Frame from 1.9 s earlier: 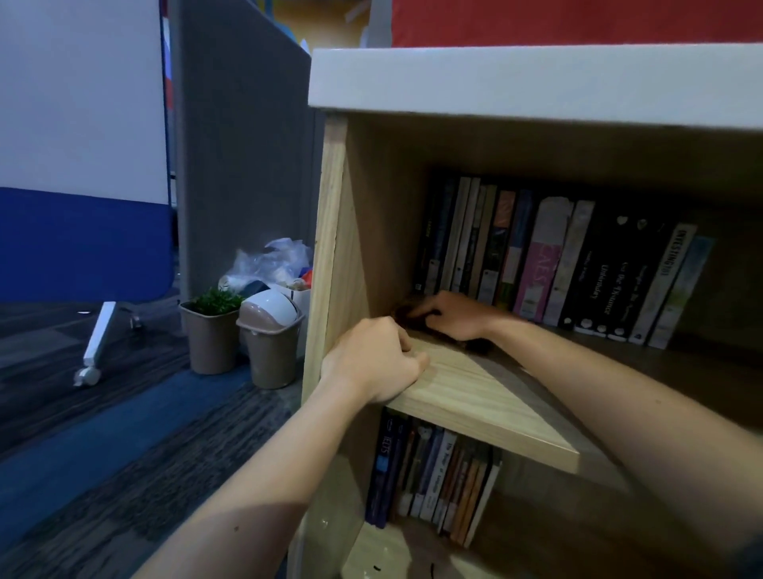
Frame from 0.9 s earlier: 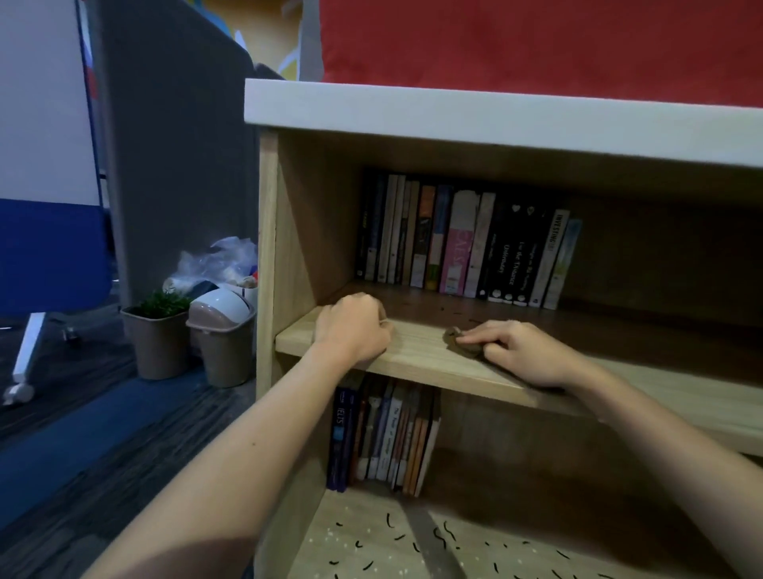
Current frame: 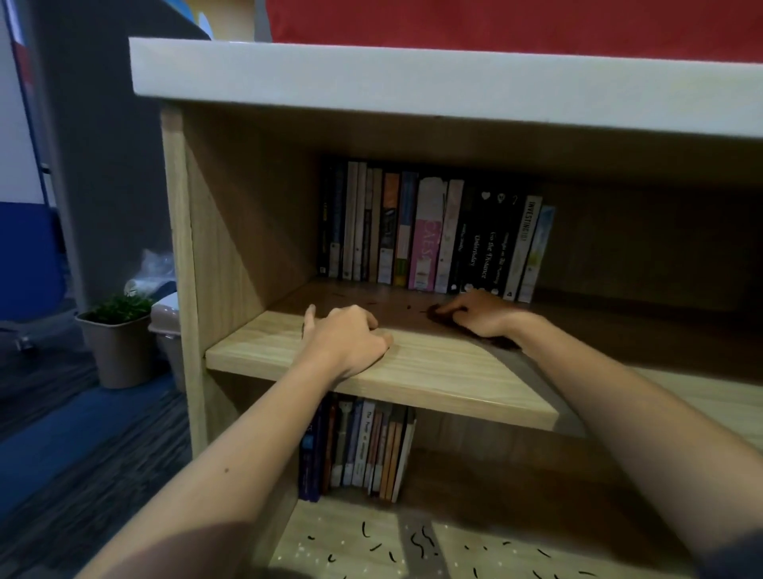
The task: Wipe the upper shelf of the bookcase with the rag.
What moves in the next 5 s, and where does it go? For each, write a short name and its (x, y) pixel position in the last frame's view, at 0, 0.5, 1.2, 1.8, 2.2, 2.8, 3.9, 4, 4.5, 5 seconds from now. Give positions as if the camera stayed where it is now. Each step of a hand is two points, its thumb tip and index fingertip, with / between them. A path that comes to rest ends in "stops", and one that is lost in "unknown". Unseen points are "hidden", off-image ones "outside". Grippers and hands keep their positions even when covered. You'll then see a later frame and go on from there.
brown rag: (453, 320) (436, 313) (417, 304) (463, 318) (435, 338) (402, 344) (342, 313) (335, 306) (322, 305) (350, 318)
left hand: (388, 325)/(379, 318) (387, 324)/(380, 316) (388, 324)/(378, 316) (386, 326)/(376, 316) (347, 287)/(346, 267) (390, 306)/(366, 305) (368, 299)/(373, 310) (365, 295)/(362, 308) (338, 290)/(334, 295) (376, 305)/(386, 308)
right hand: (452, 310)/(430, 313) (435, 302)/(417, 305) (421, 296)/(403, 300) (445, 300)/(423, 305) (417, 318)/(391, 322) (437, 310)/(428, 311) (404, 306)/(400, 307) stops

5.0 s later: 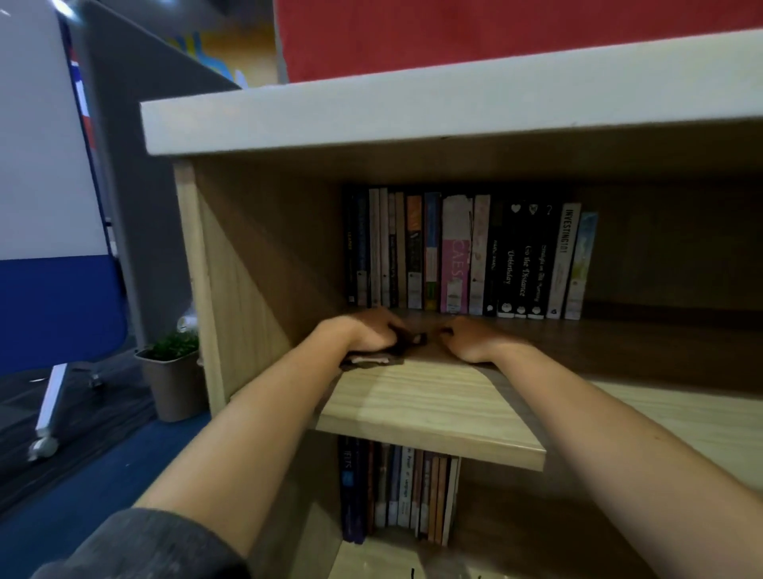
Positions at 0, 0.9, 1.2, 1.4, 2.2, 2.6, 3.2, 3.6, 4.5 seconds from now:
brown rag: (379, 351) (318, 425) (315, 427) (368, 463) (380, 419) (343, 435) (362, 333) (343, 339) (364, 447)
left hand: (405, 335)/(417, 337) (337, 364)/(369, 374) (326, 381)/(340, 361) (381, 400)/(406, 401) (290, 374)/(309, 350) (226, 372)/(211, 308) (241, 321)/(192, 265) (242, 321)/(195, 268) (280, 414)/(271, 349)
right hand: (437, 331)/(436, 331) (437, 380)/(426, 371) (441, 383)/(428, 375) (443, 384)/(426, 377) (376, 349)/(373, 334) (311, 394)/(292, 372) (338, 321)/(361, 313) (307, 327)/(321, 316) (338, 410)/(322, 387)

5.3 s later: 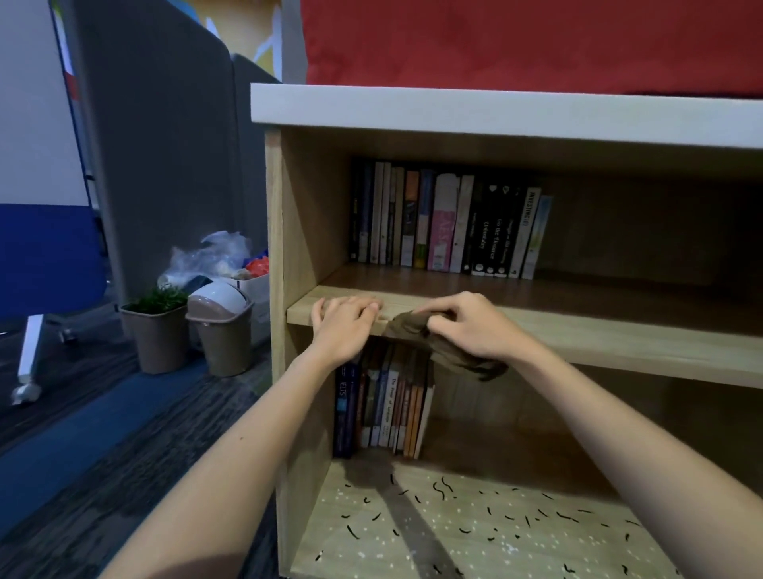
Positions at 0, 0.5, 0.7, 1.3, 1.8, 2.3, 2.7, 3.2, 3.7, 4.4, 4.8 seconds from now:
brown rag: (444, 345) (465, 306) (424, 290) (386, 320) (493, 336) (594, 333) (631, 367) (653, 327) (575, 354) (604, 347) (561, 419)
left hand: (372, 298)/(382, 296) (357, 277)/(360, 277) (351, 272)/(353, 260) (341, 271)/(354, 259) (441, 301)/(448, 286) (514, 295)/(522, 283) (527, 299)/(533, 298) (531, 310)/(520, 300) (521, 294)/(523, 290) (528, 342)/(531, 318) (525, 354)/(530, 313)
right hand: (428, 315)/(411, 308) (444, 288)/(441, 288) (400, 273)/(403, 272) (386, 312)/(360, 306) (495, 330)/(478, 316) (602, 303)/(581, 295) (628, 331)/(602, 330) (618, 307)/(634, 317) (587, 356)/(563, 343) (604, 349)/(601, 328) (566, 416)/(557, 395)

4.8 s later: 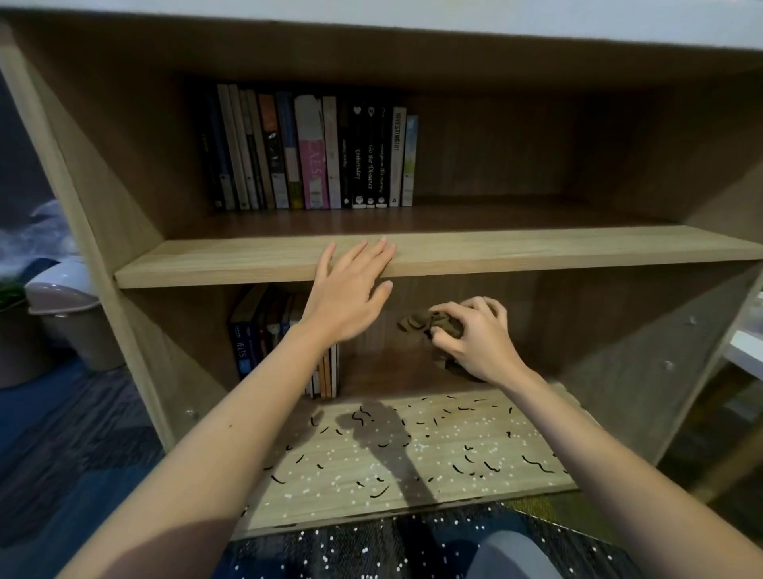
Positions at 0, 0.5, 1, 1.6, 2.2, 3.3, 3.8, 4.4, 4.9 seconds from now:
brown rag: (432, 327) (450, 314) (479, 253) (642, 241) (669, 231) (415, 238) (393, 232) (369, 232) (379, 311)
left hand: (390, 273)/(393, 233) (390, 283)/(395, 237) (430, 224)/(431, 237) (562, 225)/(554, 229) (564, 224)/(538, 226) (316, 229)/(319, 238) (306, 222)/(324, 219) (286, 258)/(289, 243) (306, 317)/(295, 268)
right hand: (435, 324)/(428, 307) (435, 300)/(422, 280) (476, 249)/(471, 237) (641, 217)/(631, 212) (662, 221)/(670, 225) (404, 230)/(401, 227) (391, 229)/(393, 223) (371, 226)/(361, 213) (376, 315)/(372, 300)

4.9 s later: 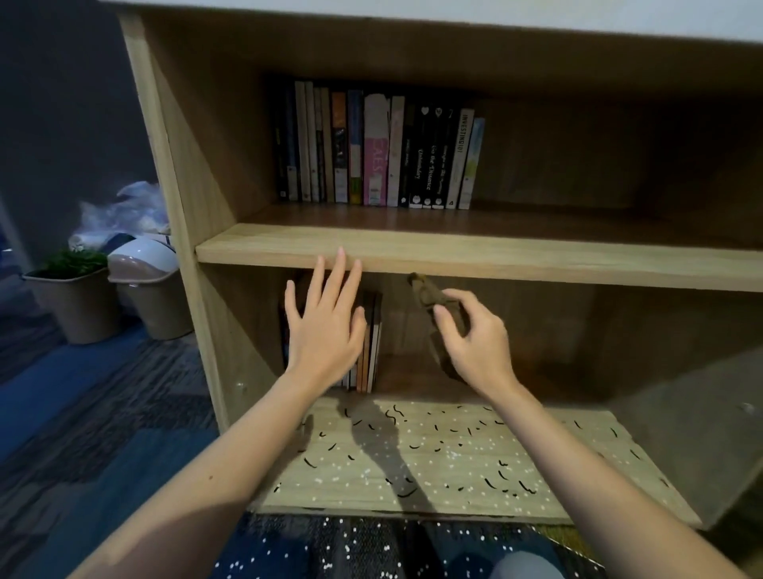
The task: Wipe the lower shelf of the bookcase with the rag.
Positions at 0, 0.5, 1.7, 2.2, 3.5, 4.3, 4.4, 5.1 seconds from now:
brown rag: (434, 308) (425, 392) (650, 478) (645, 484) (592, 511) (617, 491) (626, 463) (599, 453)
left hand: (363, 306)/(356, 258) (365, 410)/(372, 386) (569, 491)/(566, 479) (596, 507)/(569, 475) (569, 529)/(562, 504) (579, 485)/(572, 463) (580, 483)/(571, 461) (598, 482)/(571, 437)
right hand: (431, 312)/(427, 297) (437, 385)/(435, 373) (647, 468)/(643, 460) (645, 494)/(638, 476) (602, 526)/(585, 503) (635, 495)/(619, 474) (642, 471)/(630, 450) (612, 455)/(601, 441)

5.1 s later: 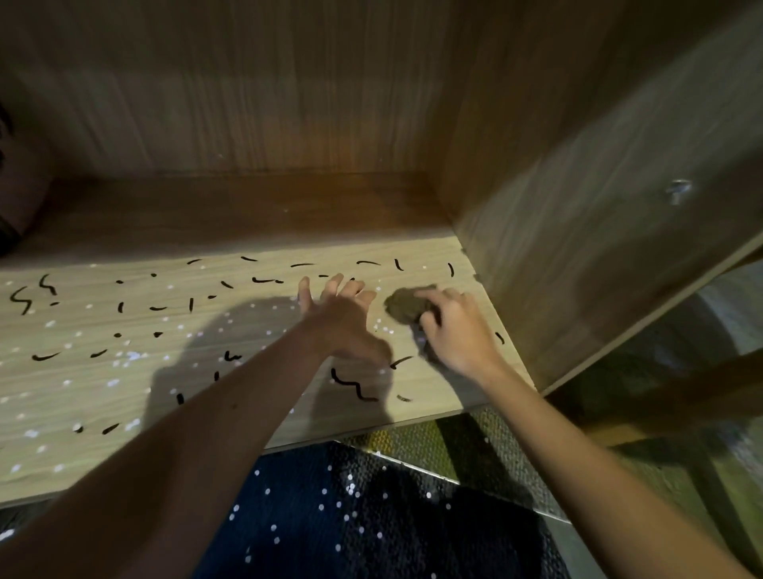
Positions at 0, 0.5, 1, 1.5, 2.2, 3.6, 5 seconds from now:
brown rag: (411, 307) (393, 282) (401, 353) (418, 366) (424, 391) (355, 437) (308, 387)
left hand: (395, 356)/(376, 286) (373, 365)/(359, 300) (371, 412)/(344, 340) (349, 428)/(341, 374) (428, 360)/(409, 329) (332, 442)/(366, 427) (313, 409)/(337, 367)
right hand: (428, 308)/(419, 287) (402, 289)/(392, 268) (409, 372)/(390, 340) (440, 379)/(430, 343) (475, 373)/(463, 348) (418, 408)/(419, 377) (418, 443)/(404, 399)

